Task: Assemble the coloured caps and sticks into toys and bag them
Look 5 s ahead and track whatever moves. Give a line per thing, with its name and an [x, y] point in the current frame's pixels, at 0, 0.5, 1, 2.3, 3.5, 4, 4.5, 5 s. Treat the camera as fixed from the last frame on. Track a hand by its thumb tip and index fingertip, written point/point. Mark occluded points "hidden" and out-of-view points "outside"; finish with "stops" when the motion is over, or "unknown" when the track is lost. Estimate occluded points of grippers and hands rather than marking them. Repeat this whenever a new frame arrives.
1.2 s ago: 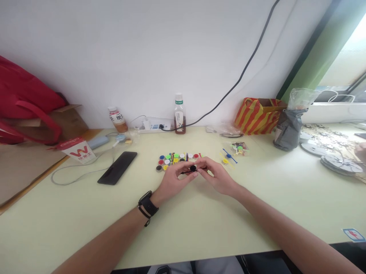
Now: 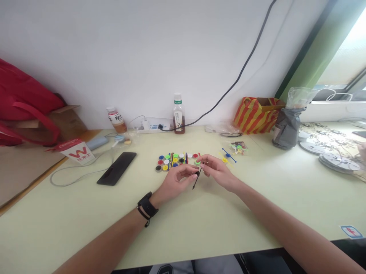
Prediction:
black cap: [197, 174] [194, 167] [194, 168] [187, 172] hidden hidden hidden hidden
black stick: [197, 179] [196, 172] [196, 172] [214, 161] [217, 154] stops
green cap: [197, 163] [197, 163] [197, 163] [197, 163] [198, 172] [195, 177] [192, 168] [193, 166]
left hand: [198, 178]/[199, 173] [194, 172]/[193, 165] [195, 172]/[193, 166] [193, 177]/[196, 170] [198, 178]/[203, 171] [198, 180]/[198, 179] [197, 175]/[195, 167] [195, 171]/[195, 165]
right hand: [200, 164]/[198, 163] [203, 166]/[198, 162] [199, 170]/[200, 170] [219, 168]/[221, 168] [209, 165]/[209, 167] [213, 164]/[213, 168] [210, 155]/[210, 158] [202, 166]/[199, 165]

